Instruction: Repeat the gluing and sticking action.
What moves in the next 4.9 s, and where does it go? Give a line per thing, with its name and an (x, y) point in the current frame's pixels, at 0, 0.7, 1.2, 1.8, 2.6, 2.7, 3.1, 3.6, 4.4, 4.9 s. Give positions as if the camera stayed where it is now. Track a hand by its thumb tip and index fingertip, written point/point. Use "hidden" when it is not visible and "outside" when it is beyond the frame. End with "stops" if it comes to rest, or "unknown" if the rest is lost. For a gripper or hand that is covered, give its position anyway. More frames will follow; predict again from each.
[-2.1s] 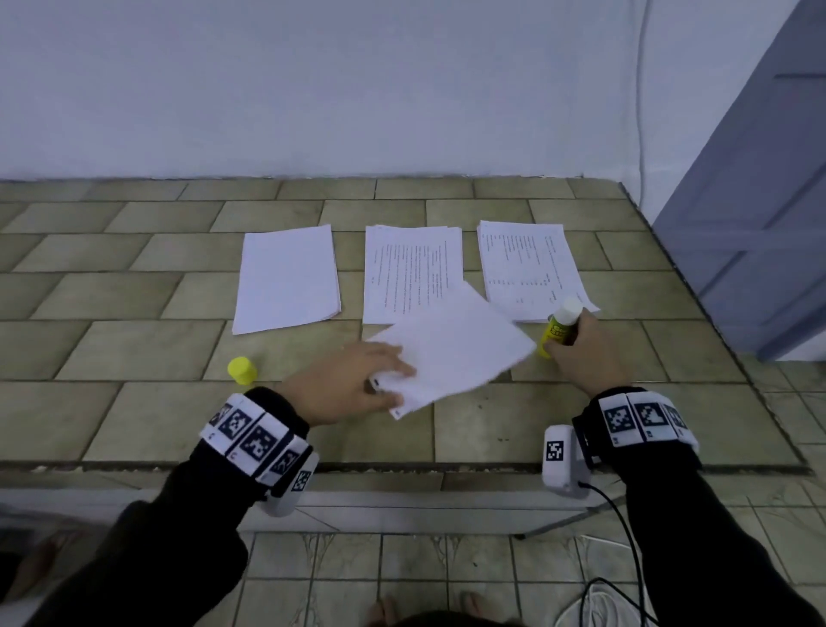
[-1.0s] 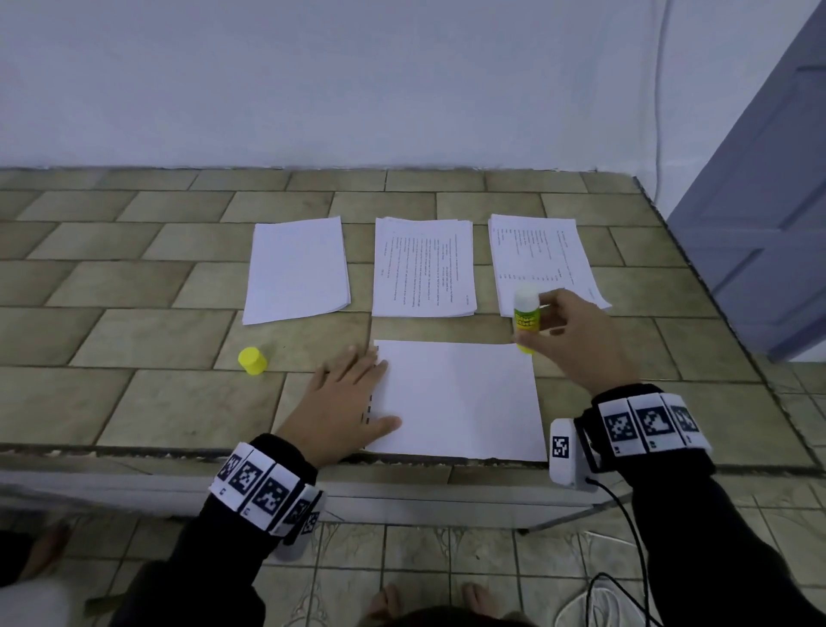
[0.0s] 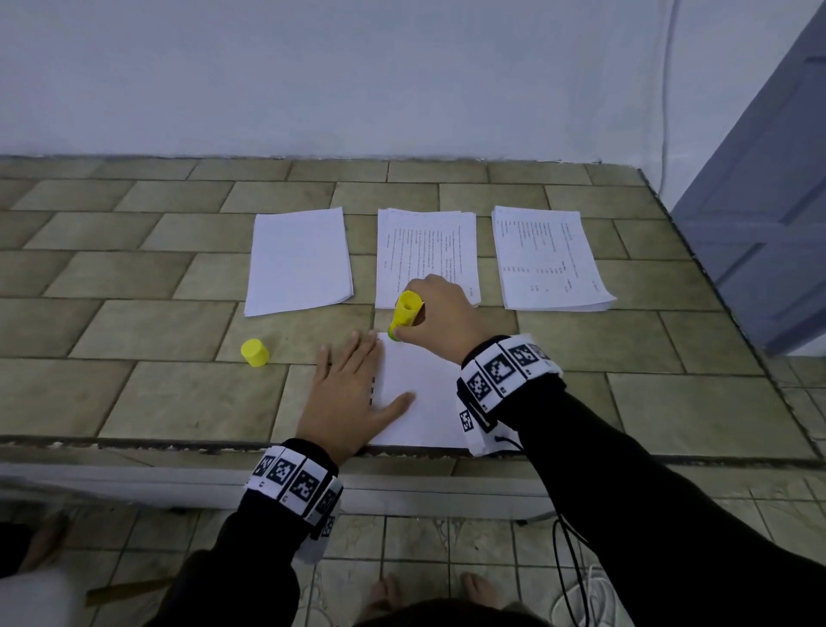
yellow glue stick: (404, 314) (463, 314) (514, 306) (388, 349) (522, 348) (474, 363) (390, 404) (492, 397) (449, 391) (395, 360)
left hand: (410, 392)/(379, 336) (408, 393)/(378, 337) (415, 393)/(379, 336) (416, 394)/(388, 339) (384, 372)/(380, 338) (379, 372)/(382, 340) (376, 384)/(377, 350) (378, 370)/(379, 341) stops
right hand: (393, 330)/(405, 309) (460, 327)/(470, 318) (498, 317)/(510, 312) (378, 363)/(390, 349) (507, 364)/(518, 356) (458, 383)/(467, 366) (382, 424)/(385, 402) (481, 413)/(489, 408) (436, 412)/(441, 391) (391, 382)/(388, 359)

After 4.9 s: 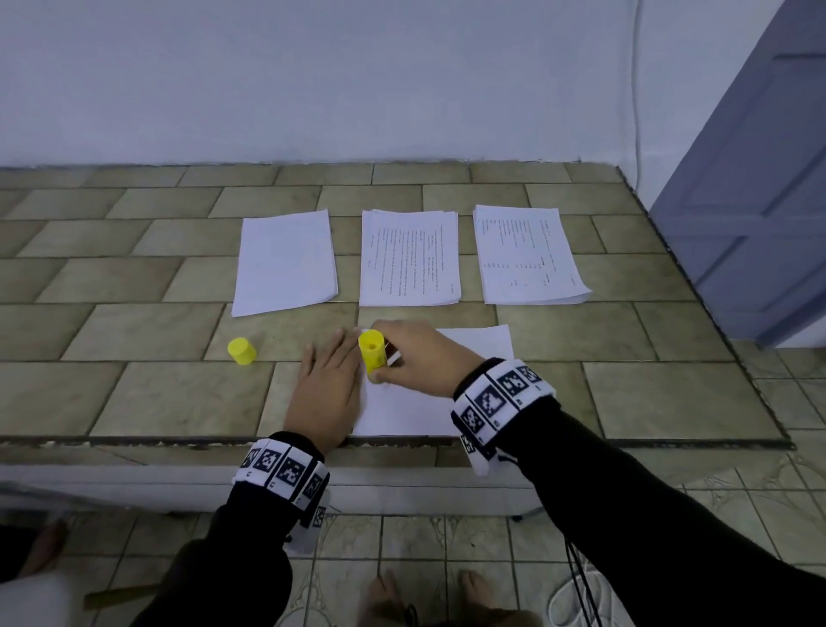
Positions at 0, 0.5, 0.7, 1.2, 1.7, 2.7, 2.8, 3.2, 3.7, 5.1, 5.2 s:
yellow glue stick: (374, 353) (418, 339) (437, 365) (420, 362) (442, 323) (482, 310) (482, 304) (516, 336) (559, 307) (570, 299) (570, 299)
left hand: (361, 370)/(367, 340) (396, 390)/(363, 333) (395, 395)/(359, 334) (384, 392)/(353, 332) (385, 392)/(358, 336) (378, 391)/(353, 333) (378, 392)/(353, 334) (377, 392)/(351, 335) (377, 390)/(351, 334) (371, 389)/(346, 332) (370, 387)/(347, 331)
right hand: (370, 374)/(368, 352) (409, 356)/(419, 349) (427, 382)/(433, 369) (413, 380)/(417, 368) (439, 340)/(446, 334) (478, 329)/(484, 322) (478, 323)/(484, 314) (517, 336)/(519, 316) (550, 314)/(571, 297) (510, 278)/(517, 262) (514, 267)/(522, 252)

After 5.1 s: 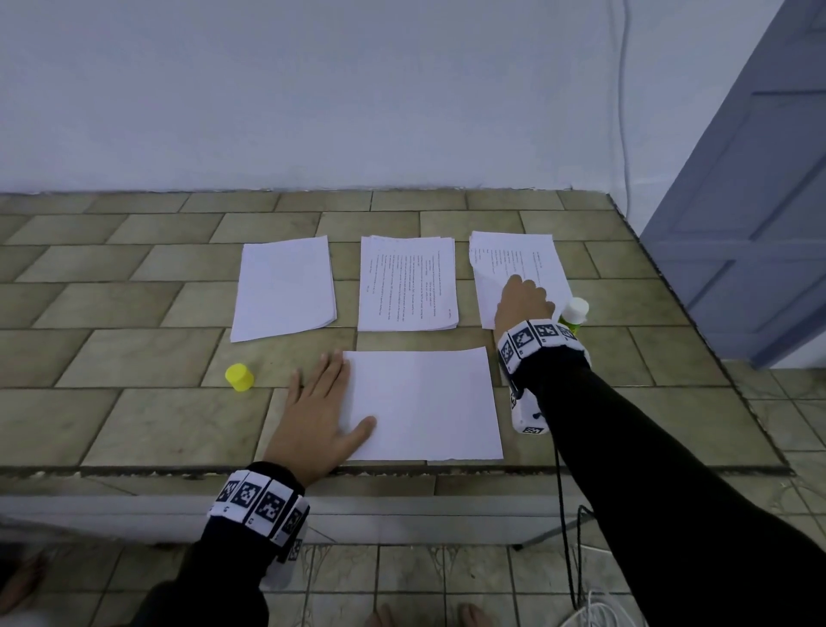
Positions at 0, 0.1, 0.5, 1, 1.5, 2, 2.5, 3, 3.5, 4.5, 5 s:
paper sheet with printed table: (519, 273) (520, 268) (422, 259) (393, 366) (407, 380) (410, 400) stops
left hand: (370, 416)/(345, 357) (369, 414)/(346, 357) (339, 373)/(344, 345) (326, 381)/(330, 337) (342, 377)/(353, 359) (352, 401)/(358, 380) (356, 404)/(357, 376) (359, 406)/(360, 379) (360, 407)/(360, 380) (359, 399)/(357, 366) (385, 383)/(373, 346)
right hand: (507, 304)/(514, 288) (511, 292)/(518, 278) (450, 300)/(448, 279) (439, 390)/(426, 373) (470, 388)/(467, 369) (473, 404)/(467, 381) (478, 415)/(475, 385) (483, 421)/(478, 386) (486, 422)/(479, 385) (485, 418)/(481, 381) (410, 395)/(418, 355)

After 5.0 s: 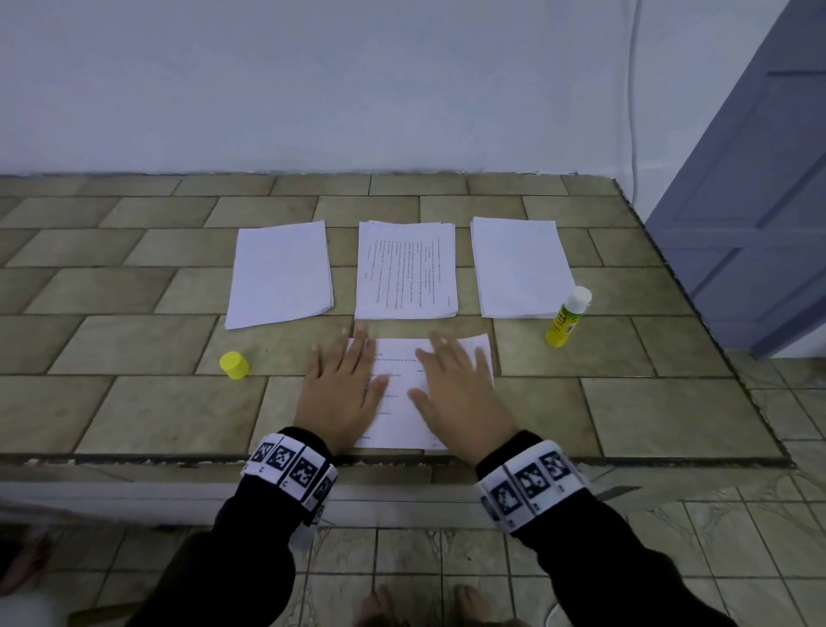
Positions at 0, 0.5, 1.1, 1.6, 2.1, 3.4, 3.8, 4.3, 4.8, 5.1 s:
paper sheet with printed table: (405, 392) (405, 392) (405, 392) (405, 392) (405, 392) (405, 392) (415, 397) (415, 338) (421, 265) (407, 271)
left hand: (383, 373)/(371, 335) (382, 376)/(370, 343) (381, 375)/(369, 339) (379, 376)/(356, 339) (368, 372)/(358, 339) (363, 371)/(345, 335) (366, 372)/(346, 337) (360, 361)/(328, 320) (365, 364)/(339, 329) (367, 365)/(346, 331)
right hand: (408, 385)/(417, 345) (387, 398)/(404, 366) (416, 393)/(439, 357) (452, 386)/(469, 350) (394, 396)/(411, 351) (486, 353)/(493, 361) (474, 350)/(464, 336) (493, 290)/(481, 295) (463, 290)/(470, 277) (457, 296)/(450, 291)

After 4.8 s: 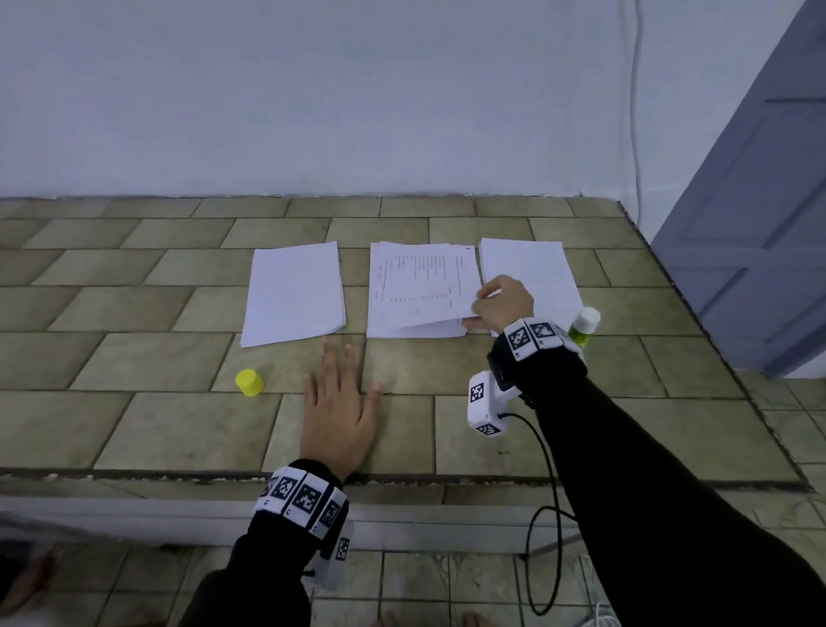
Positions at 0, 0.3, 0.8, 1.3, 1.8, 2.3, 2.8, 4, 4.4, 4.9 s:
yellow glue stick: (581, 332) (581, 332) (581, 332) (578, 332) (577, 332) (574, 332) (569, 332) (478, 343) (411, 333) (379, 340)
blank perforated paper sheet: (294, 292) (294, 292) (294, 292) (294, 292) (293, 289) (288, 287) (295, 285) (440, 404) (436, 414) (436, 414)
left hand: (376, 381)/(350, 347) (378, 383)/(357, 349) (354, 317)/(336, 295) (333, 329)/(295, 320) (330, 319)/(293, 316) (312, 297)/(294, 326) (300, 287)/(289, 309) (385, 416)/(373, 374) stops
right hand: (472, 309)/(478, 296) (465, 315)/(459, 309) (454, 308)/(458, 295) (529, 313)/(588, 280) (553, 330)/(590, 311) (565, 338)/(578, 326) (561, 338)/(573, 326) (469, 352)/(473, 334) (401, 353)/(414, 341) (379, 350)/(387, 343)

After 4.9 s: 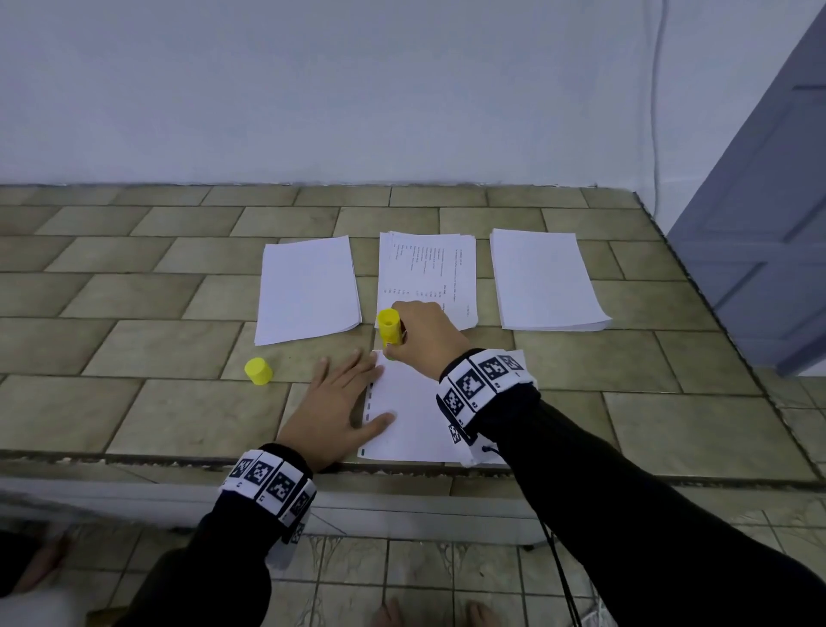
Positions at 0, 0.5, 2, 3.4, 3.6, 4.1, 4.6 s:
yellow glue stick: (390, 331) (510, 332) (509, 362) (538, 420) (484, 408) (381, 413) (399, 343)
left hand: (392, 413)/(383, 364) (392, 414)/(383, 364) (382, 400)/(380, 364) (372, 393)/(381, 365) stops
right hand: (388, 341)/(397, 334) (506, 343)/(517, 339) (497, 378)/(508, 376) (528, 438)/(523, 423) (475, 424)/(472, 398) (376, 431)/(380, 413) (395, 359)/(402, 345)

